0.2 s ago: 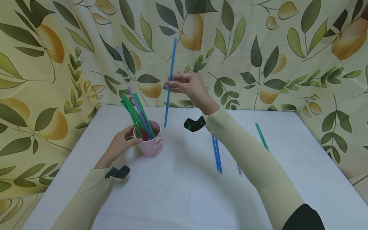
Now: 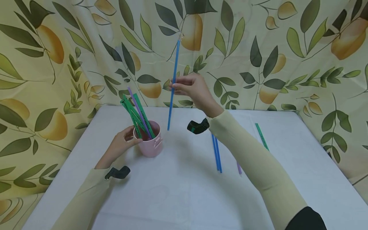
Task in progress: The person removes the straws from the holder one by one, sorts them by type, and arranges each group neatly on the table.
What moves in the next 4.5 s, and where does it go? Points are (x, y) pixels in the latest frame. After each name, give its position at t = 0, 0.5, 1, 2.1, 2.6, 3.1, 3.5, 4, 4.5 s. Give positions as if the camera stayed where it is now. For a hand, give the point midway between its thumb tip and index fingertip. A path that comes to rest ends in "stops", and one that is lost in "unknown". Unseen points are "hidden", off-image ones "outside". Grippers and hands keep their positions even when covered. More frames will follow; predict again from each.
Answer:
blue straw: (174, 85) (182, 96) (189, 105) (208, 123) (217, 129) (222, 132) (223, 136) (222, 140) (220, 142)
right hand: (178, 84) (187, 93) (194, 102) (213, 119) (223, 123) (227, 126) (228, 129) (227, 132) (226, 133)

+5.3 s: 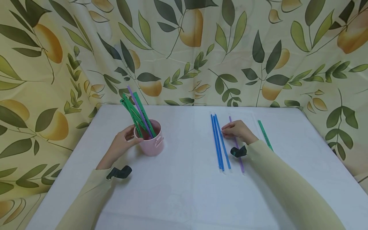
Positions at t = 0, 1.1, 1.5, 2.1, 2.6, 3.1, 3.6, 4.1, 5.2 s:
purple straw: (141, 112) (141, 112) (141, 112) (141, 112) (141, 112) (141, 112) (139, 114) (135, 114) (137, 106)
right hand: (229, 130) (214, 115) (203, 111) (180, 107) (159, 104) (149, 108) (145, 110) (142, 113) (142, 104)

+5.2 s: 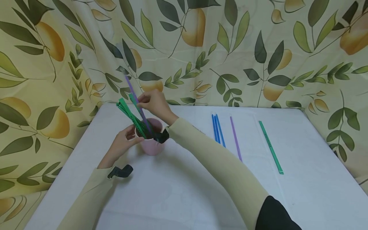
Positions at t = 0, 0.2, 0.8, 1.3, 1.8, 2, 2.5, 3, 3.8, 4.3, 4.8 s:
purple straw: (139, 105) (140, 97) (144, 78) (157, 64) (178, 77) (186, 88) (207, 109) (223, 123) (232, 132) (232, 137) (231, 141)
right hand: (144, 103) (145, 95) (148, 73) (162, 62) (184, 74) (191, 85) (212, 103) (227, 115) (236, 122) (236, 125) (235, 129)

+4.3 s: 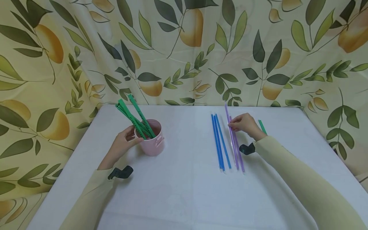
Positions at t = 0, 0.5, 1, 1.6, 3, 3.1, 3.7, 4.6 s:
right hand: (235, 125) (234, 129) (234, 132) (235, 130) (221, 114) (218, 113) (191, 109) (164, 108)

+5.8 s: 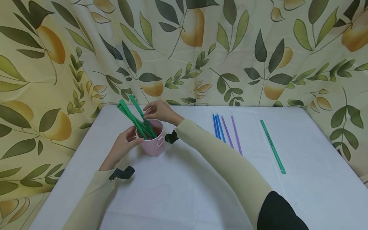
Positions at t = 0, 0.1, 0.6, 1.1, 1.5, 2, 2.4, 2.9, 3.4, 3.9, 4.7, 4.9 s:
green wrapped straw: (143, 116) (143, 116) (143, 116) (143, 116) (142, 116) (142, 115) (143, 111) (149, 106) (155, 97) (165, 90) (194, 112) (200, 117)
right hand: (151, 115) (150, 116) (150, 115) (149, 116) (147, 117) (147, 115) (148, 109) (154, 101) (161, 90) (172, 84) (200, 105) (206, 110)

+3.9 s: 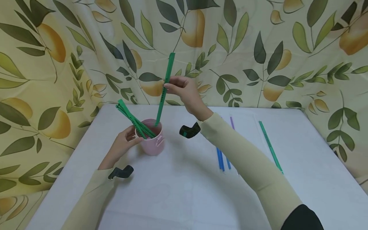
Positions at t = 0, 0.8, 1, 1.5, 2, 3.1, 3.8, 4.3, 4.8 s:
green wrapped straw: (165, 89) (194, 112) (200, 117) (215, 125) (234, 131) (265, 130) (281, 136) (280, 138) (277, 142)
right hand: (172, 84) (200, 105) (205, 110) (221, 118) (239, 124) (269, 119) (283, 124) (279, 128) (277, 133)

